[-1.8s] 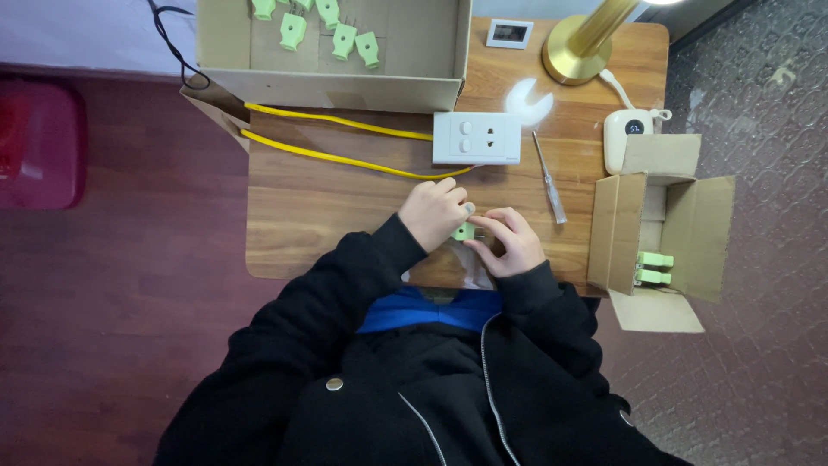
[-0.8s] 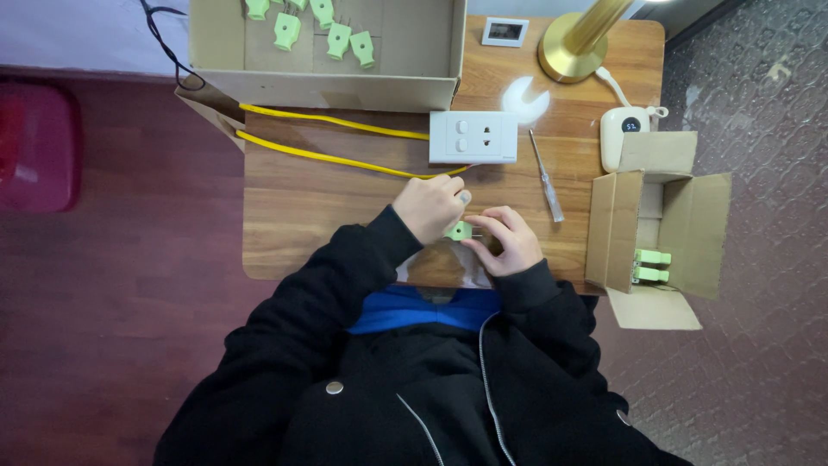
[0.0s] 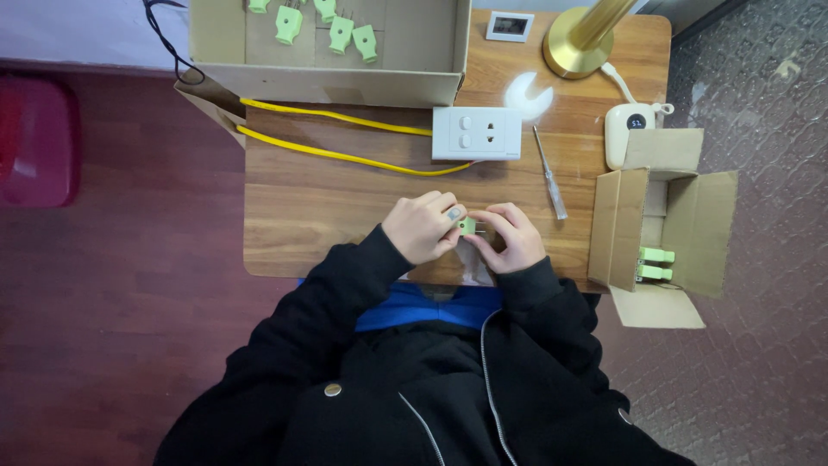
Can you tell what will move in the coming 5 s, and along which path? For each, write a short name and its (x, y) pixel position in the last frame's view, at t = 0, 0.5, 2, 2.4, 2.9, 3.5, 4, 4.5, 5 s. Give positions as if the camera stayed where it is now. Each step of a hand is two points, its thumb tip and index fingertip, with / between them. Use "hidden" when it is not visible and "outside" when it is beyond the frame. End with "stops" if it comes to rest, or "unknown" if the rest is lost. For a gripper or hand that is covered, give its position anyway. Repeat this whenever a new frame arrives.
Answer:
light green plug: (466, 225) (465, 225) (453, 190) (459, 190) (459, 191) (458, 190) stops
clear-handled tester screwdriver: (551, 179) (551, 179) (551, 179) (551, 179) (551, 179) (551, 179) (551, 183) (556, 199) (495, 223)
left hand: (459, 229)/(453, 220) (454, 236)/(450, 230) (441, 198)/(449, 187) (454, 203)/(453, 187) (457, 207)/(457, 191) (453, 204)/(453, 188) (453, 203)/(453, 188) stops
right hand: (467, 235)/(472, 215) (467, 234)/(472, 214) (488, 211)/(487, 212) (485, 206)/(487, 208) (465, 199)/(472, 202) (520, 200)/(542, 192) (548, 200)/(563, 199) (563, 213)/(571, 212) (514, 240)/(508, 231)

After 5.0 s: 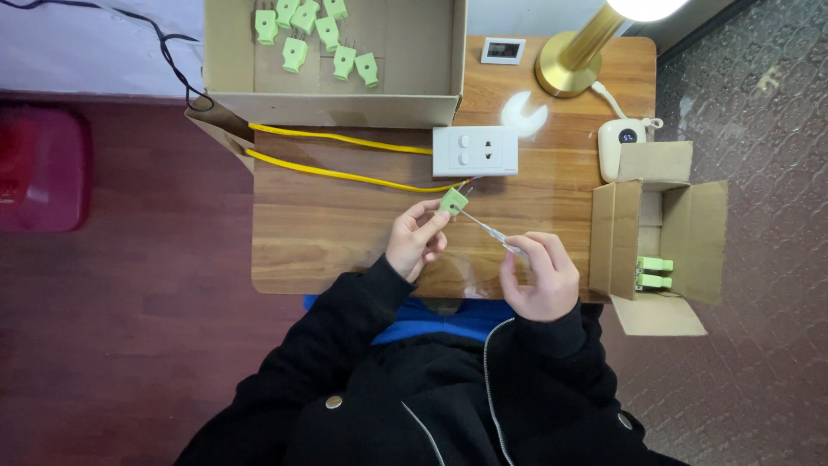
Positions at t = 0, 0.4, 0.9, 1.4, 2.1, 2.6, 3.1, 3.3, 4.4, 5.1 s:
right hand: (513, 250)/(507, 242) (508, 253)/(500, 245) (509, 251)/(505, 231) (512, 246)/(506, 230) (504, 243)/(505, 229) (505, 252)/(517, 240) (508, 245)/(507, 213) (504, 252)/(506, 229) (500, 255)/(504, 251) (499, 247)/(508, 251)

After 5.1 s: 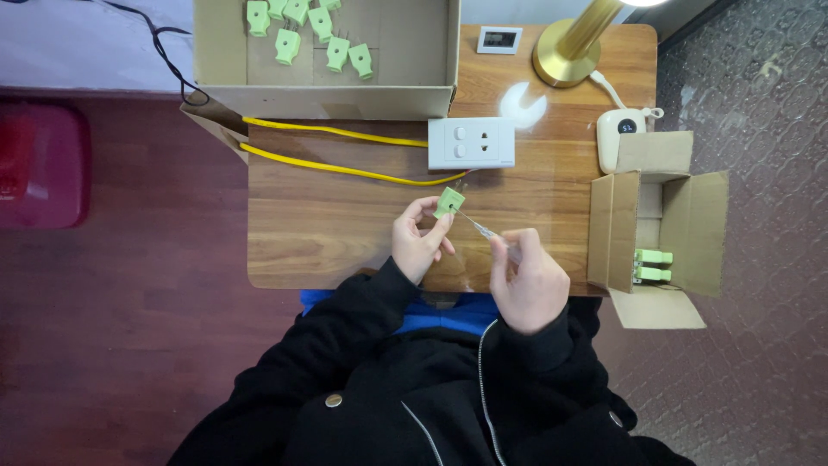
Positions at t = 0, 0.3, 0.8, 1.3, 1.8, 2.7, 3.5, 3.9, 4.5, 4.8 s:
light green plug: (449, 202) (450, 203) (449, 203) (449, 200) (445, 198) (436, 201) hidden hidden (578, 167) hidden
clear-handled tester screwdriver: (486, 233) (489, 232) (488, 233) (495, 228) (557, 203) (519, 172) (409, 127) (396, 122) (461, 109) (520, 165)
left hand: (449, 213)/(445, 200) (449, 214)/(446, 201) (447, 215)/(445, 202) (449, 212)/(445, 199) (444, 207)/(442, 197) (438, 203)/(438, 199) (539, 118)/(547, 117) (519, 126)/(516, 128) (472, 148)/(473, 132) (440, 189)/(442, 178)
right hand: (494, 241)/(503, 245) (499, 247)/(503, 240) (498, 244)/(498, 240) (506, 237)/(510, 235) (559, 215)/(569, 216) (530, 183)/(536, 173) (483, 153)/(489, 126) (479, 157)/(494, 121) (487, 147)/(491, 130) (531, 176)/(537, 162)

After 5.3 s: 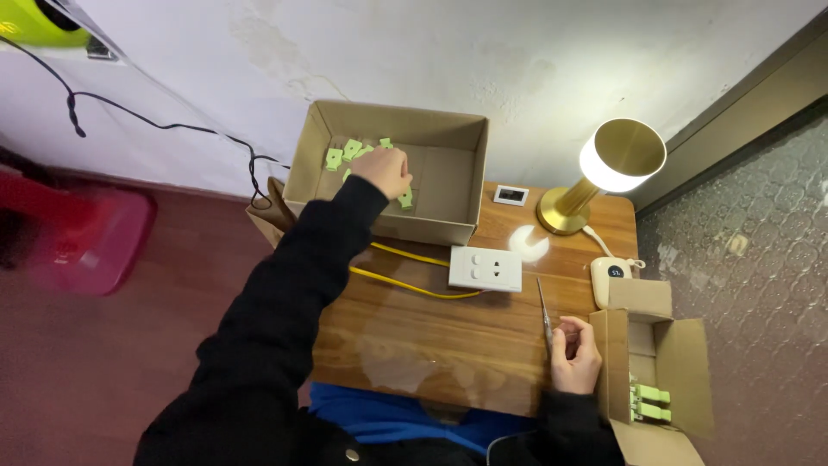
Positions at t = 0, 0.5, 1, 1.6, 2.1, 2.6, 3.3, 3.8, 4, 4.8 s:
clear-handled tester screwdriver: (546, 321) (542, 321) (542, 326) (544, 328) (547, 328) (548, 327) (534, 336) (505, 330) (503, 329) (490, 335)
light green plug: (405, 197) (418, 193) (431, 189) (476, 334) (478, 344) (475, 341) (476, 333) stops
left hand: (404, 175)/(403, 181) (411, 191)/(408, 188) (419, 190)/(416, 156) (466, 347)/(467, 322) (474, 357)/(472, 334) stops
right hand: (560, 332)/(562, 322) (556, 333)/(558, 323) (554, 337)/(559, 327) (558, 344)/(559, 336) (558, 340)/(560, 333) (543, 338)/(559, 351) (534, 337)/(545, 337) (503, 327)/(509, 321) (501, 324)/(508, 319) (489, 331)/(482, 323)

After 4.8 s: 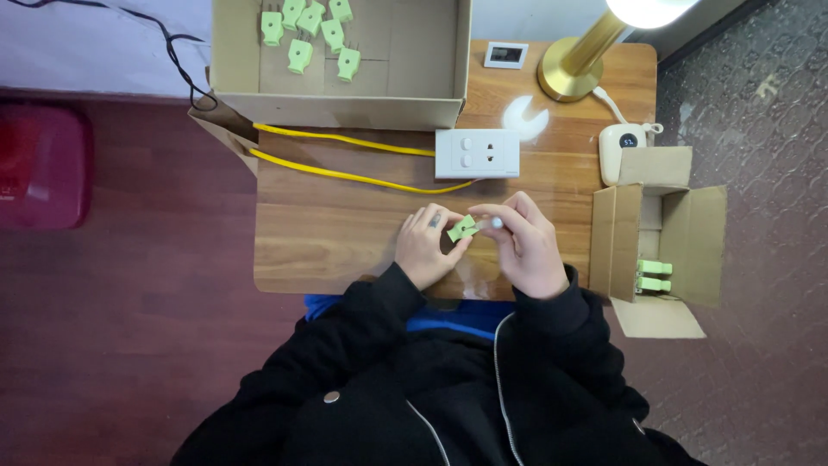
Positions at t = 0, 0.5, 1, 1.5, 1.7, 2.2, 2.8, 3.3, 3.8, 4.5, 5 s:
right hand: (482, 221)/(473, 213) (470, 231)/(482, 218) (461, 235)/(480, 222) (460, 238)/(491, 219) (469, 229)/(489, 218) (468, 239)/(491, 227) (467, 235)/(488, 222) (490, 224)/(477, 207) (492, 215)/(474, 206) (491, 221)/(477, 217) (464, 231)/(485, 219)

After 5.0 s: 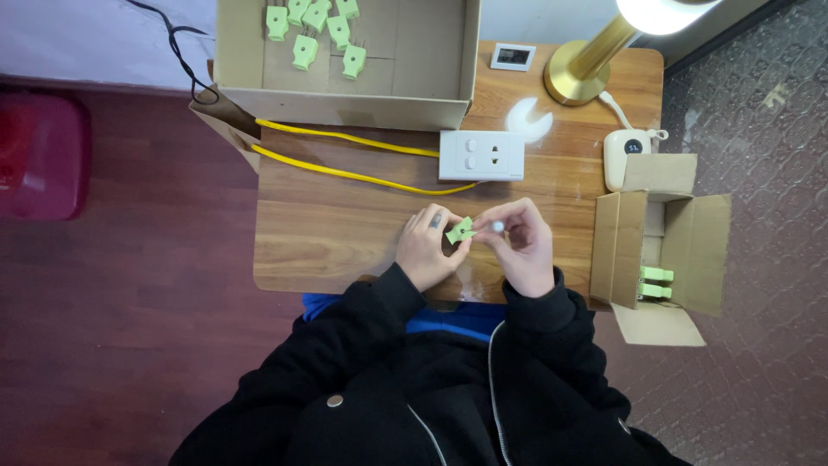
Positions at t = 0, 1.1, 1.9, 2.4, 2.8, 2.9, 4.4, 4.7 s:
clear-handled tester screwdriver: (484, 228) (481, 222) (559, 202) (550, 195) stops
light green plug cover: hidden hidden hidden hidden hidden hidden (474, 231) (480, 210)
right hand: (468, 233)/(489, 221) (481, 220)/(485, 204) (561, 229)/(570, 228) (550, 232)/(552, 219) (506, 227)/(505, 216) (506, 227)/(504, 216) (477, 245)/(481, 222) (485, 224)/(494, 203)

